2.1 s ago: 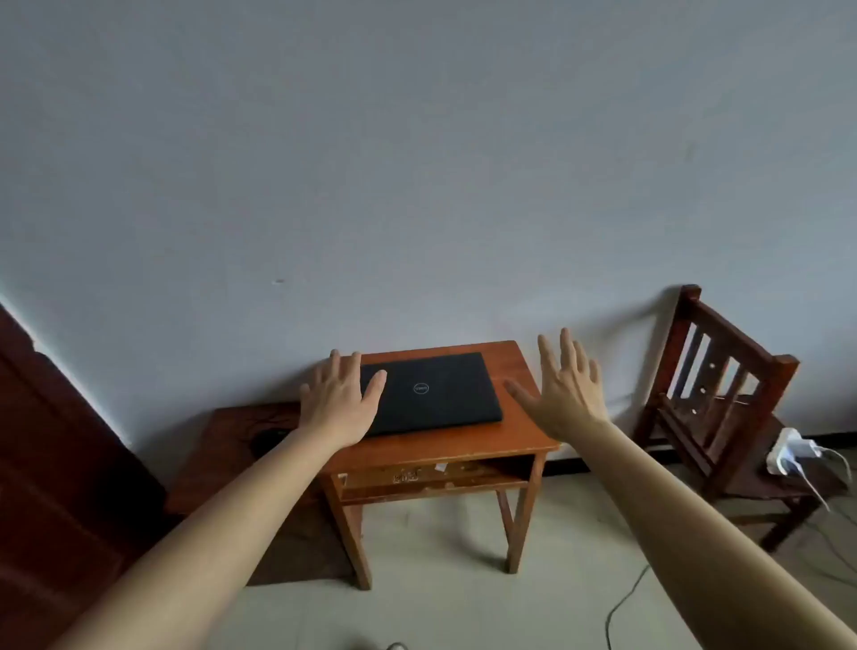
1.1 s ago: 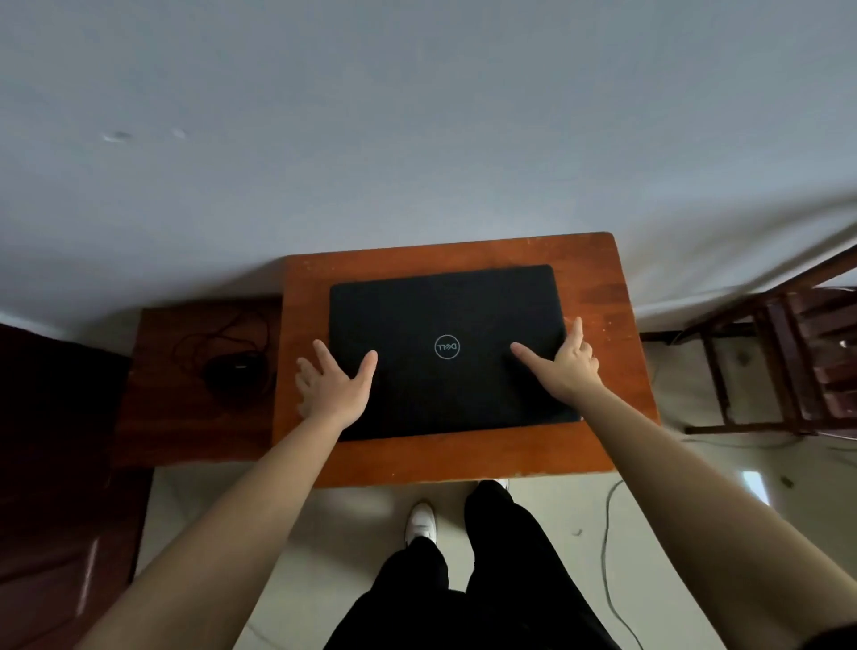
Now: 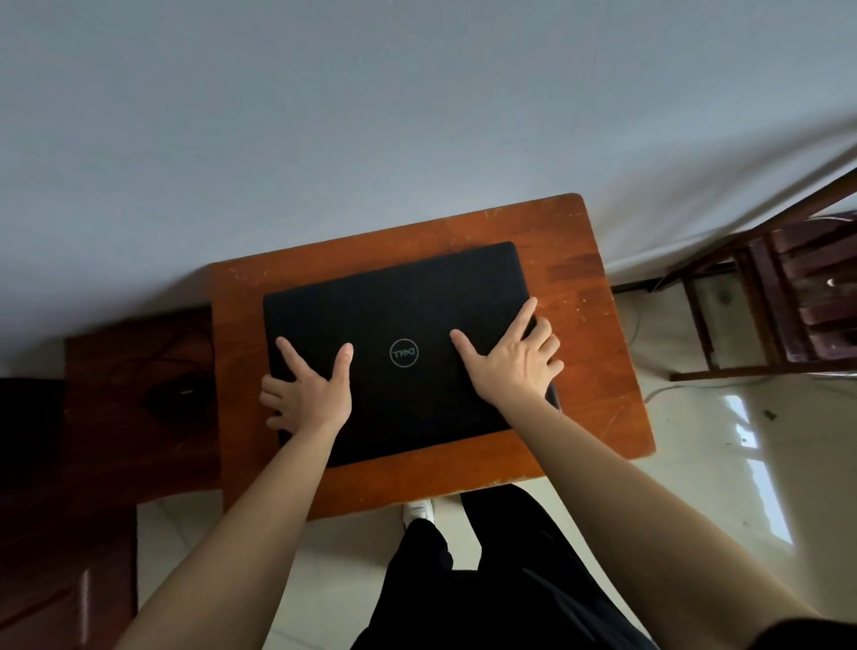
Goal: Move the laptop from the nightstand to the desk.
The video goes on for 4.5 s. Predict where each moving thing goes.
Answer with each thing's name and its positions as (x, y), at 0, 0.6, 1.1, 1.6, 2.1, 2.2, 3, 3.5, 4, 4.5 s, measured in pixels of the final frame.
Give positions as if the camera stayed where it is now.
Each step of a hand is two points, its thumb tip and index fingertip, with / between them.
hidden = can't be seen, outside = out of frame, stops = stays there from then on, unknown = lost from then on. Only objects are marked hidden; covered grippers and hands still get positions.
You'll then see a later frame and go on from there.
black Dell laptop: (404, 352) (404, 354) (425, 393) (593, 490) outside outside outside outside outside outside
left hand: (346, 346)/(277, 340) (366, 350)/(280, 337) (384, 383)/(296, 361) (565, 461)/(476, 362) outside outside outside outside outside outside
right hand: (457, 329)/(538, 299) (445, 331)/(523, 287) (467, 372)/(551, 328) (684, 523)/(827, 533) outside outside outside outside outside outside

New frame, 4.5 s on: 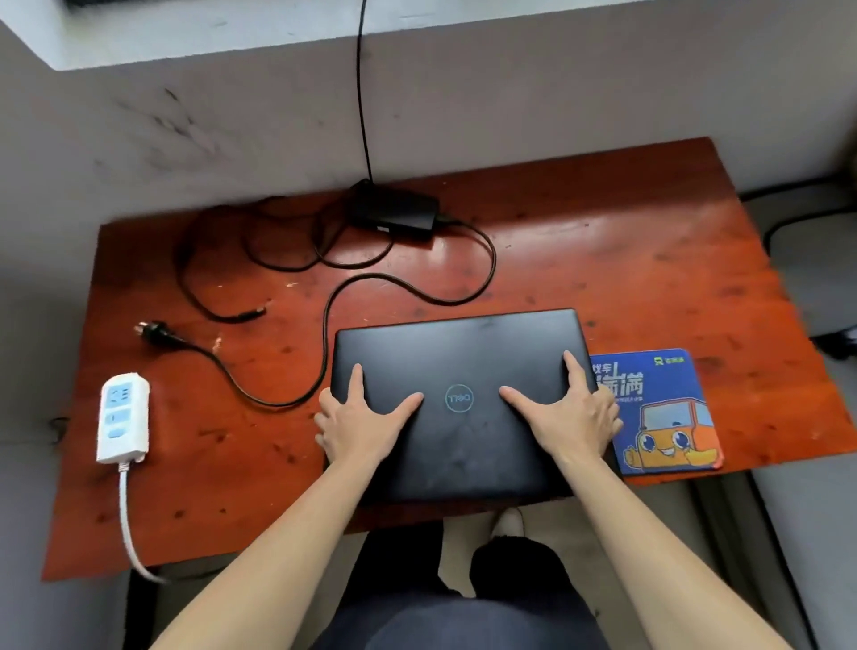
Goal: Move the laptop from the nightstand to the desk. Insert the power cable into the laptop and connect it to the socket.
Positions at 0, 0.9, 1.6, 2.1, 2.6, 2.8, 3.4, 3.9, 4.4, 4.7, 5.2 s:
black Dell laptop: (459, 402) (446, 387) stops
left hand: (418, 391)/(353, 365) (407, 375)/(342, 352) (408, 377)/(345, 356) (403, 439)/(340, 397) (379, 447)/(332, 419) (303, 436)/(266, 403) (194, 378)/(162, 343) (247, 323)/(244, 298) (291, 349)/(298, 339) (298, 351)/(308, 335) (301, 344)/(299, 326)
right hand: (505, 381)/(574, 351) (487, 365)/(547, 335) (509, 378)/(551, 336) (515, 398)/(549, 345) (513, 400)/(534, 344) (441, 382)/(457, 327) (273, 356)/(287, 302) (310, 400)/(359, 306) (308, 403)/(372, 312) stops

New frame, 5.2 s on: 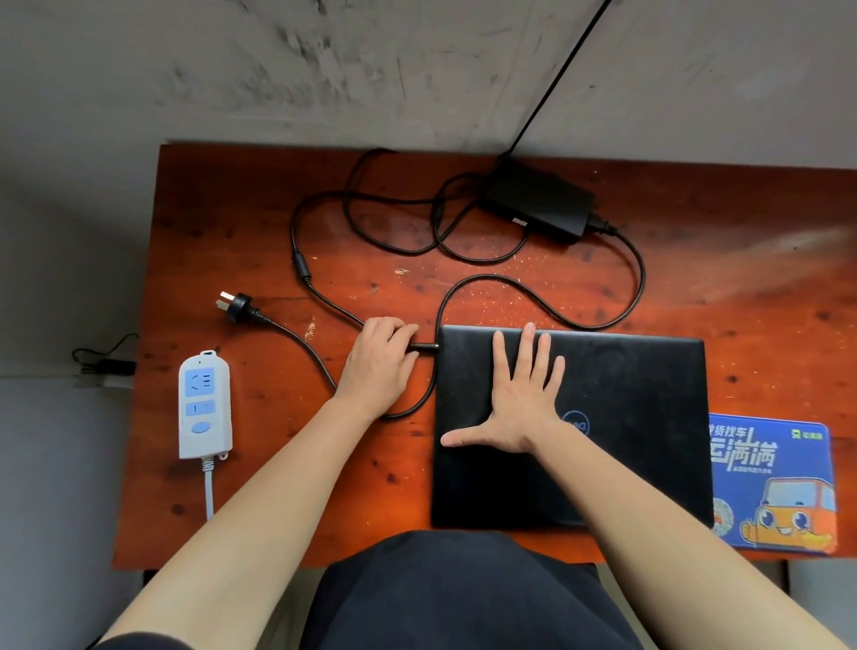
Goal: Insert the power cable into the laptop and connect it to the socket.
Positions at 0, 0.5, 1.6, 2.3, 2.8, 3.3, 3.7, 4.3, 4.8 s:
black power adapter with cable: (537, 201) (536, 200) (538, 203) (532, 204) (527, 206) (528, 205) (529, 208) (524, 211) (527, 219)
white power strip with blue sockets: (204, 406) (204, 406) (204, 406) (206, 403) (211, 401) (213, 397) (214, 398) (212, 397) (241, 417)
left hand: (412, 353)/(410, 329) (401, 349)/(409, 343) (392, 345)/(409, 331) (230, 407)/(201, 422) (230, 405)/(199, 412) (233, 404)/(196, 407) (234, 405)/(196, 407) (233, 405)/(197, 408) (258, 444)/(213, 423)
right hand: (437, 439)/(504, 329) (437, 438)/(506, 330) (438, 444)/(505, 334) (312, 385)/(307, 346) (282, 391)/(300, 364) (315, 375)/(316, 363) (260, 386)/(278, 334) (259, 356)/(277, 332) (276, 425)/(276, 417)

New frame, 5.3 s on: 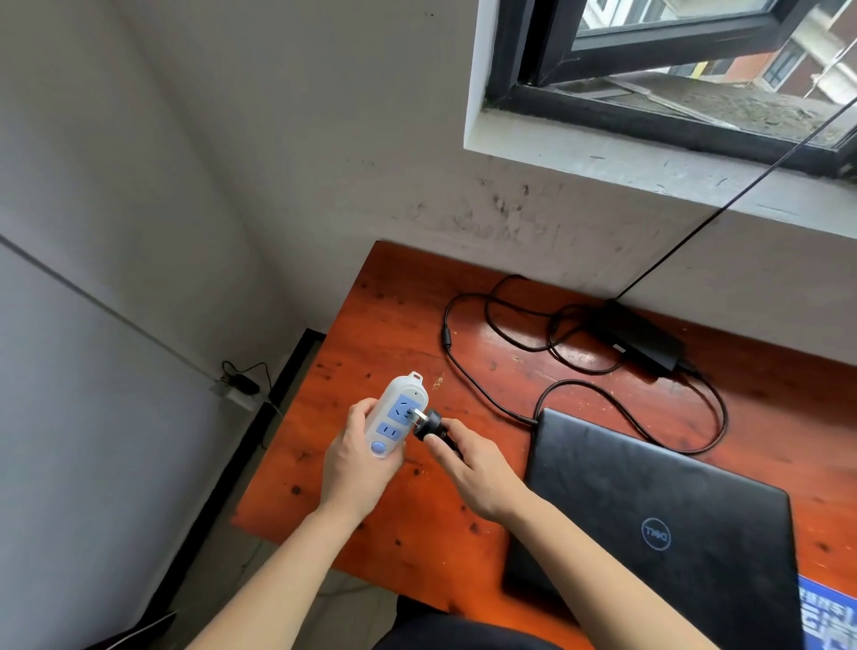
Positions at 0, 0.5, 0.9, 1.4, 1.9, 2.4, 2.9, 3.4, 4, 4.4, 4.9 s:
black power adapter with cable: (636, 338) (632, 345) (629, 347) (632, 347) (668, 349) (755, 361) (733, 353) (723, 352) (690, 341) (651, 335) (631, 332)
white power strip with blue sockets: (394, 418) (396, 422) (402, 418) (412, 413) (427, 406) (451, 420) (447, 421) (441, 414) (449, 417) (386, 395) (341, 418)
left hand: (407, 444)/(377, 407) (405, 454)/(380, 413) (404, 457)/(384, 416) (412, 445)/(394, 403) (422, 434)/(409, 394) (457, 464)/(455, 377) (443, 469)/(446, 381) (448, 467)/(446, 383) (466, 462)/(428, 384) (403, 426)/(369, 396) (362, 441)/(332, 422)
right hand: (431, 436)/(425, 429) (430, 439)/(426, 441) (430, 423)/(447, 455) (437, 409)/(465, 438) (459, 408)/(482, 437) (489, 423)/(477, 432) (490, 421)/(502, 441) (472, 411)/(496, 433) (481, 403)/(476, 393) (519, 439)/(516, 485) (459, 386)/(473, 379)

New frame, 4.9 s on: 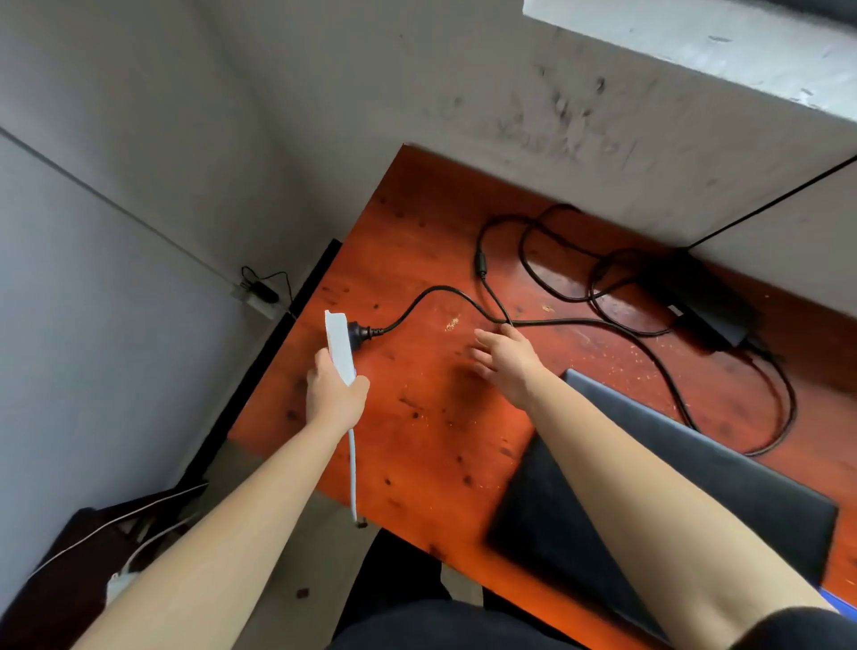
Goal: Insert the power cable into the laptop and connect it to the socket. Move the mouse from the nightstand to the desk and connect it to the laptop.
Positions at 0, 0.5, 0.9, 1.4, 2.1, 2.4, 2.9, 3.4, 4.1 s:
black power adapter with cable: (699, 300) (689, 305) (735, 329) (735, 329) hidden hidden hidden hidden hidden
white power strip with blue sockets: (340, 351) (361, 321) (352, 330) (352, 330) hidden hidden hidden hidden hidden
left hand: (360, 378)/(331, 353) (380, 343)/(342, 303) (301, 343)/(247, 291) outside unknown
right hand: (473, 333)/(493, 325) (495, 376)/(501, 370) (446, 314)/(470, 266) outside unknown

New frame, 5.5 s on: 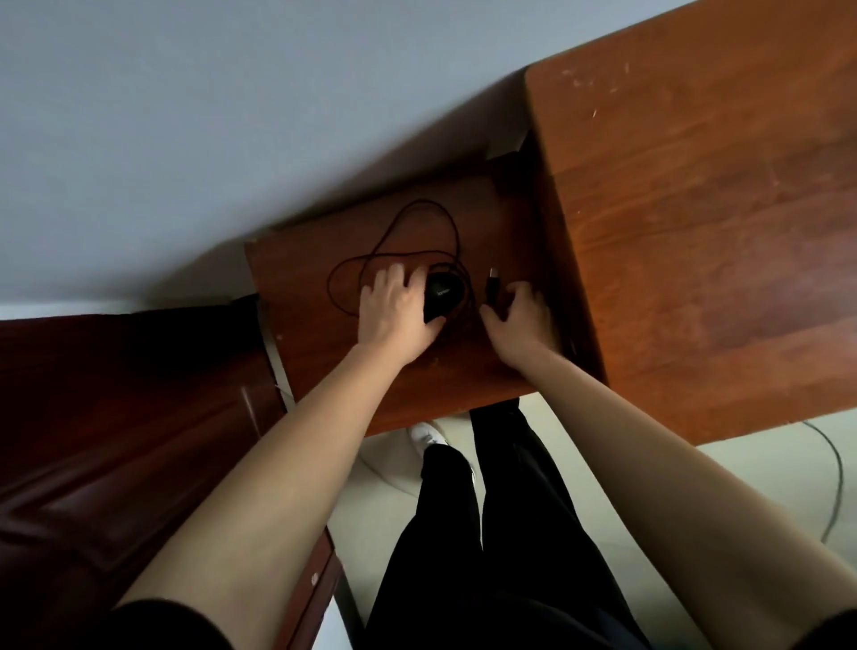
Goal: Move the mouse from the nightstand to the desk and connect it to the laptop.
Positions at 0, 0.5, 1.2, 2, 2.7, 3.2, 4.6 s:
black wired mouse: (434, 293) (396, 323) (343, 323) hidden hidden hidden hidden
left hand: (440, 320)/(419, 268) (369, 349)/(394, 306) (383, 337)/(313, 302) unknown

